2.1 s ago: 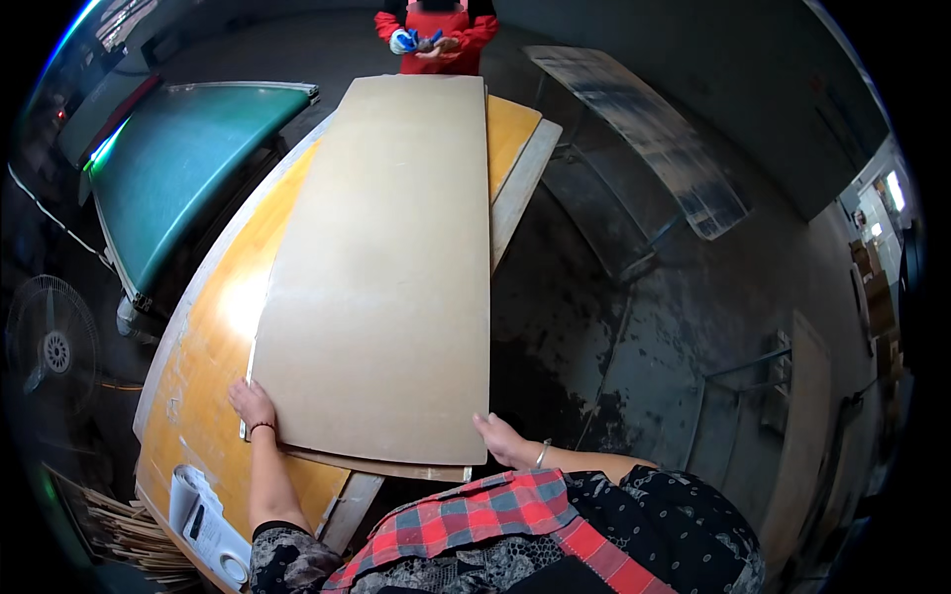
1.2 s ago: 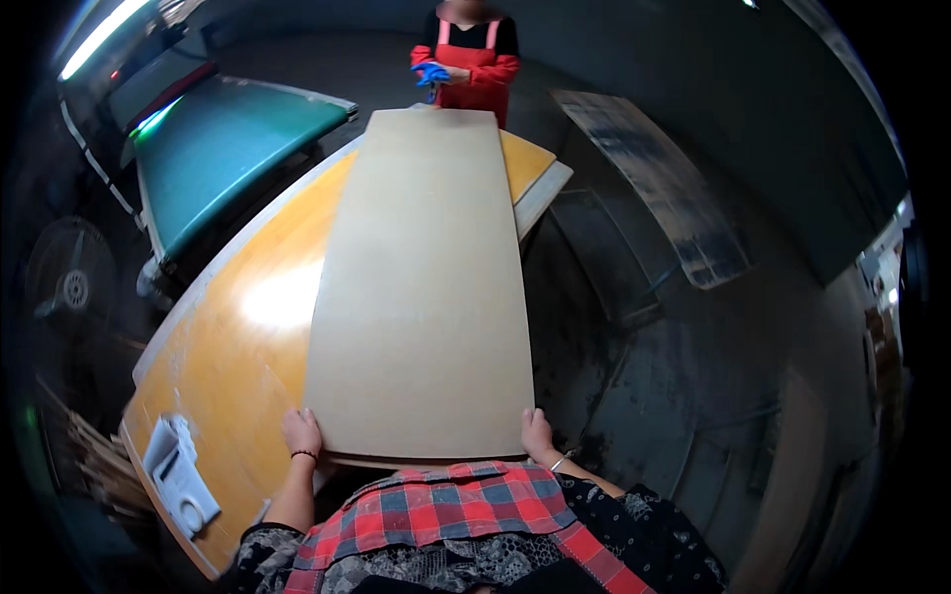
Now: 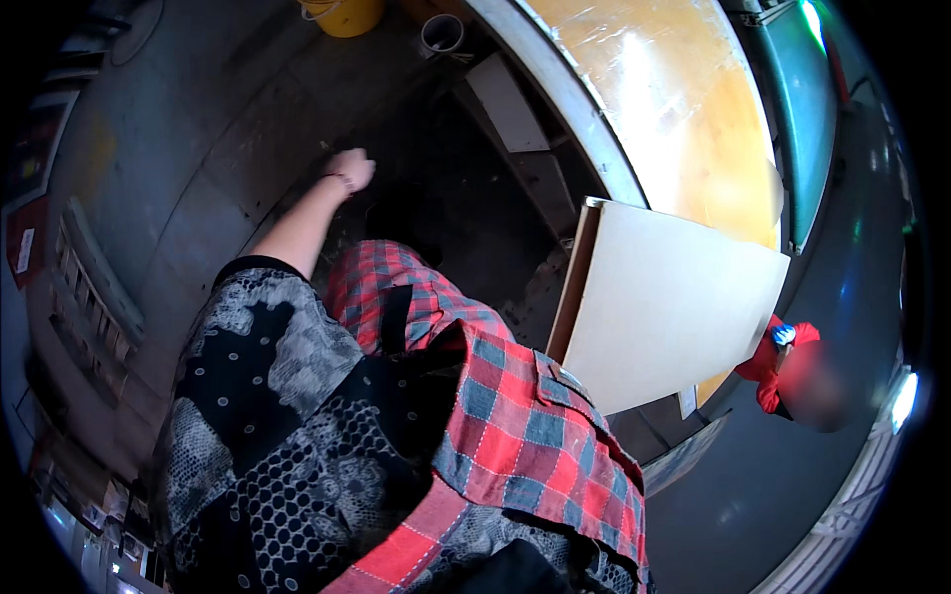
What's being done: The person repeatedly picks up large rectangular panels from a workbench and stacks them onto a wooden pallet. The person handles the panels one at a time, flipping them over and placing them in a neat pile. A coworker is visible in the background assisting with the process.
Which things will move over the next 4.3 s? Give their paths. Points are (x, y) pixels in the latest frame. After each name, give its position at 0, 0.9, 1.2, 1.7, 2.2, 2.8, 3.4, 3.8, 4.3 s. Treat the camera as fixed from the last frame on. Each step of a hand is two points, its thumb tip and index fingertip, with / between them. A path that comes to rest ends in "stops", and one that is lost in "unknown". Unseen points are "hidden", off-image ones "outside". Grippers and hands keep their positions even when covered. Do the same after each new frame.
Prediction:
tan panel with white slats on one face: (676, 304) (681, 318) (689, 355) (689, 355) (689, 355) (690, 357) (692, 360) (691, 349) (690, 352)
left hand: (370, 162)/(360, 165) (494, 258)/(473, 255) (507, 200)/(498, 188) (590, 315)/(585, 299) (612, 239)/(604, 221) (586, 194)/(582, 173) (576, 197)/(581, 180) (574, 192)/(593, 182) (575, 194)/(591, 182)
right hand: (578, 421)/(568, 424) (532, 396)/(540, 393) (470, 403)/(469, 400) (421, 416)/(414, 410) (309, 439)/(303, 434) (542, 431)/(530, 421) (541, 407)/(519, 401) (566, 401)/(550, 390) (570, 405)/(554, 394)

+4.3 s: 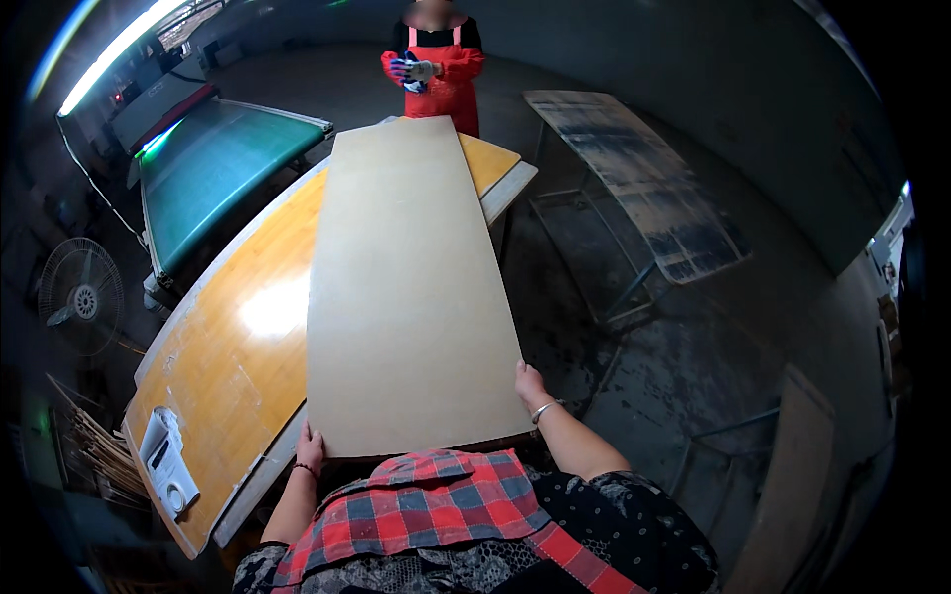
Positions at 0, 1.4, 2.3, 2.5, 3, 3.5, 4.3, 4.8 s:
left hand: (319, 431)/(312, 415) (319, 431)/(312, 415) (318, 417)/(311, 413) (318, 414)/(305, 422) (330, 426)/(345, 431) (321, 407)/(342, 413) (303, 395)/(321, 401) (287, 375)/(304, 382)

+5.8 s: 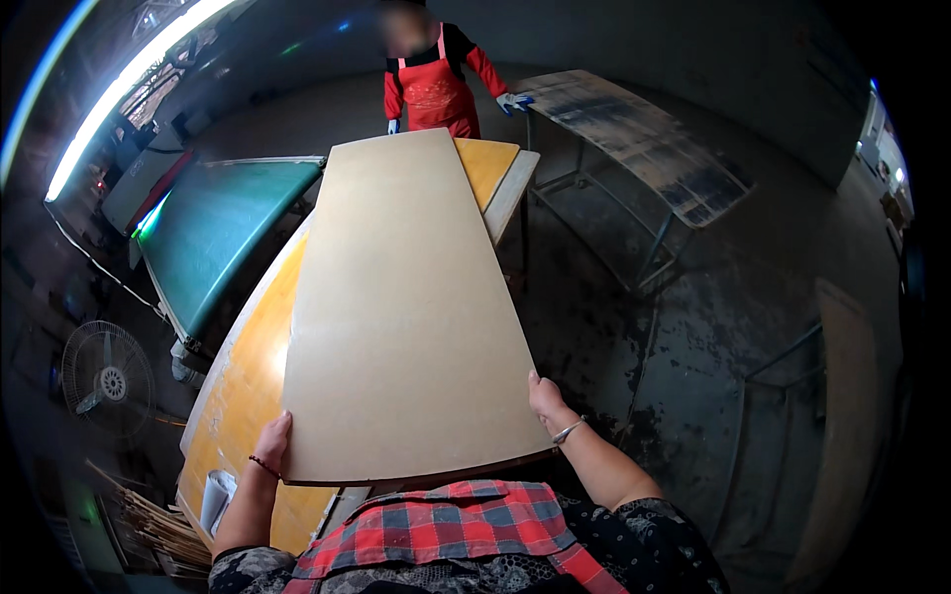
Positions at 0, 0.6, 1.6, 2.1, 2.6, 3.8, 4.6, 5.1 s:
tan panel with white slats on one face: (401, 294) (403, 295) (427, 273) hidden hidden hidden hidden (638, 152)
thin beige sheet with whitish streak: hidden hidden hidden (563, 215) (533, 226) (662, 143) (668, 127) (591, 172)
left hand: (287, 410)/(305, 419) (292, 413)/(310, 421) (486, 256)/(489, 266) (665, 304)/(662, 299) (458, 350)/(442, 353) (663, 217)/(656, 238) (676, 235)/(668, 250) (520, 381)/(519, 373)
right hand: (531, 372)/(529, 396) (532, 370)/(529, 391) (479, 353)/(461, 361) (635, 344)/(622, 339) (616, 353)/(610, 350) (738, 208)/(733, 213) (738, 176)/(739, 176) (658, 238)/(655, 249)

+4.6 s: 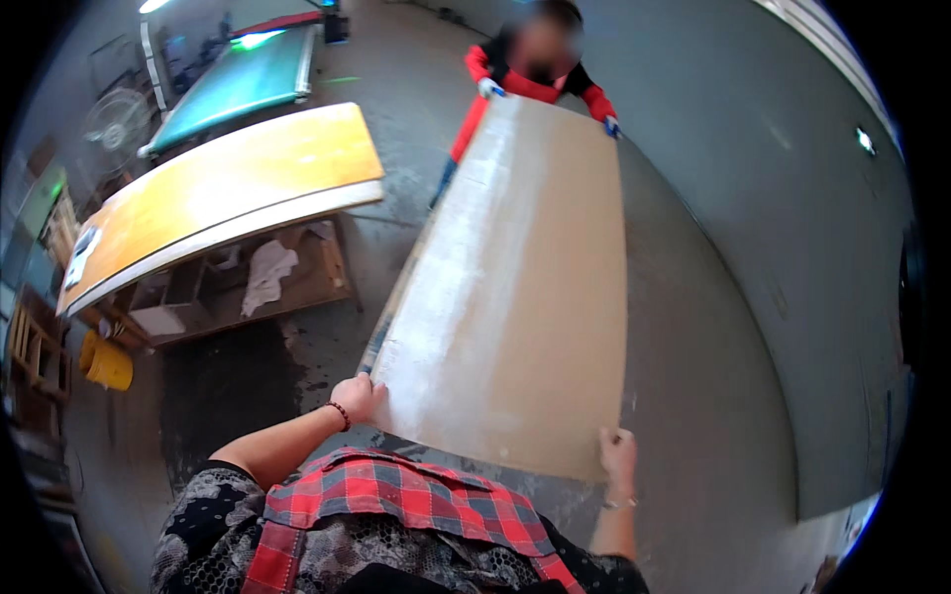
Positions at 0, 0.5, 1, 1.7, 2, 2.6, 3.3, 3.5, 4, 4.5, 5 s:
tan panel with white slats on one face: hidden (529, 289) (529, 289) (521, 303) (523, 301) (522, 326) (545, 312) stops
thin beige sheet with whitish streak: (523, 275) (295, 228) (250, 213) (290, 203) (290, 203) (290, 203) (290, 203) hidden hidden hidden hidden
left hand: (381, 385)/(363, 387) (145, 305)/(165, 309) (160, 312)/(170, 314) (393, 394)/(395, 351) (431, 387)/(437, 349) (422, 422)/(444, 374) (416, 427)/(443, 408) (403, 458)/(428, 457) (395, 477)/(399, 470) (399, 501)/(404, 492) (405, 478)/(410, 471)
right hand: (604, 431)/(612, 434) (298, 347)/(301, 355) (246, 380)/(245, 388) (579, 418)/(610, 413) (552, 407)/(590, 400) (547, 459)/(577, 420) (456, 573)/(484, 579) (400, 593)/outside outside outside outside

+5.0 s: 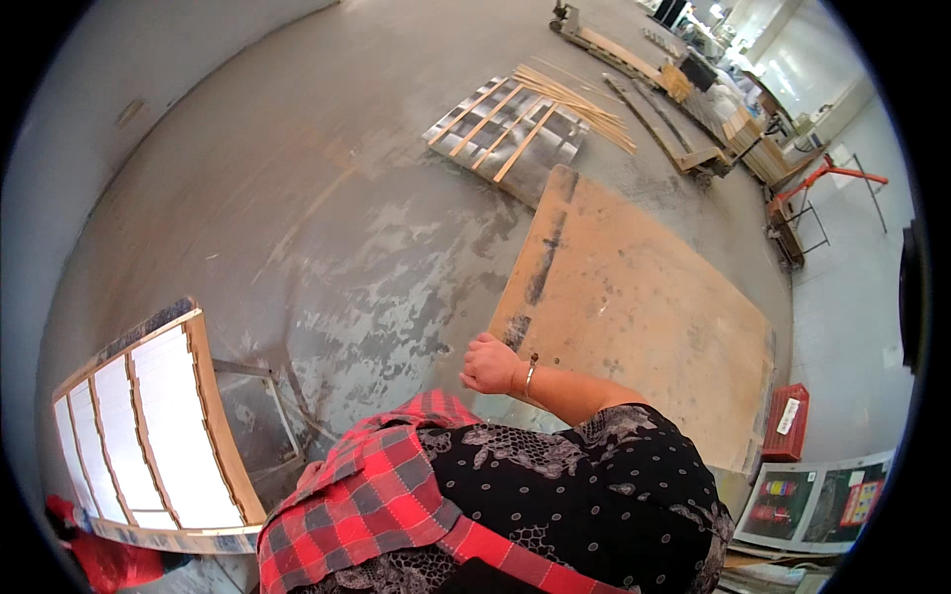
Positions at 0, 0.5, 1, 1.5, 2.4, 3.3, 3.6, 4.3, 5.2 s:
long wooden strip: (467, 111) (467, 111) (467, 111) (467, 111) (467, 111) (463, 115) (467, 109) (529, 134) (523, 139)
long wooden strip: (526, 141) (526, 141) (526, 141) (526, 141) (526, 141) (528, 133) (530, 136) (546, 133) (546, 128)
left hand: (328, 465)/(324, 461) (315, 351)/(313, 344) (319, 236)/(315, 240) (402, 142)/(398, 144) (451, 161)/(446, 156) (435, 147)/(430, 141) (436, 139)/(431, 138) (500, 166)/(497, 163) (496, 183)/(490, 180)
right hand: (466, 379)/(481, 375) (464, 328)/(470, 326) (459, 213)/(463, 214) (479, 194)/(480, 202) (481, 164)/(487, 164) (500, 169)/(509, 169) (506, 181)/(511, 184) (520, 180)/(531, 182) (520, 189)/(530, 186)

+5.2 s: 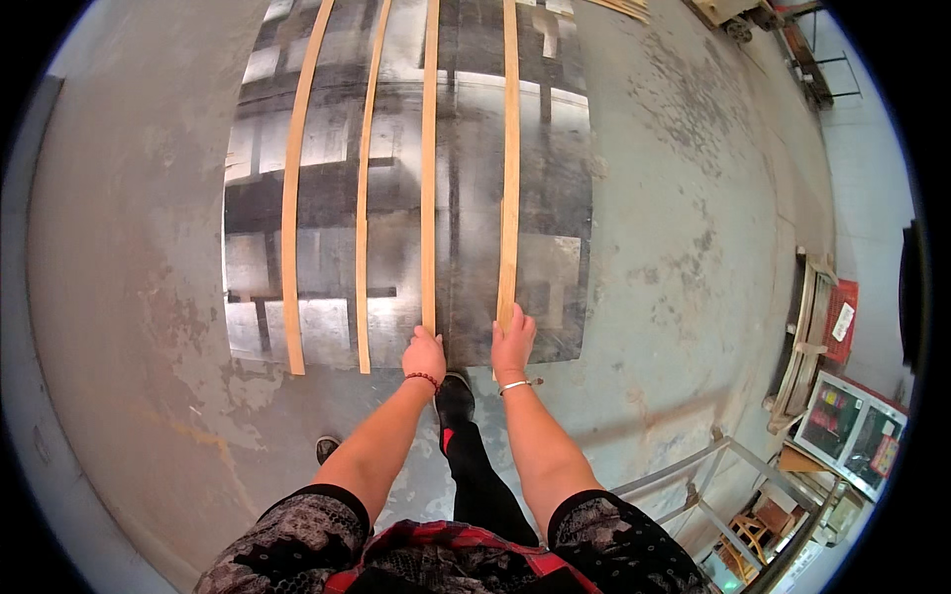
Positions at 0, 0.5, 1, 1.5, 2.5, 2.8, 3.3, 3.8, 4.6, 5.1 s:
long wooden strip: (429, 156) (426, 159) (428, 160) (428, 190) (428, 188) (428, 188) hidden hidden hidden hidden
long wooden strip: (511, 156) (502, 157) (500, 160) (487, 199) (547, 346) (547, 346) hidden hidden hidden hidden
left hand: (440, 338)/(423, 338) (435, 330)/(417, 334) (436, 329)/(422, 334) (438, 337)/(417, 343) (229, 530)/(222, 502) outside outside outside outside outside
right hand: (498, 325)/(518, 305) (492, 322)/(513, 301) (499, 320)/(519, 300) (500, 324)/(526, 305) outside outside outside outside outside outside

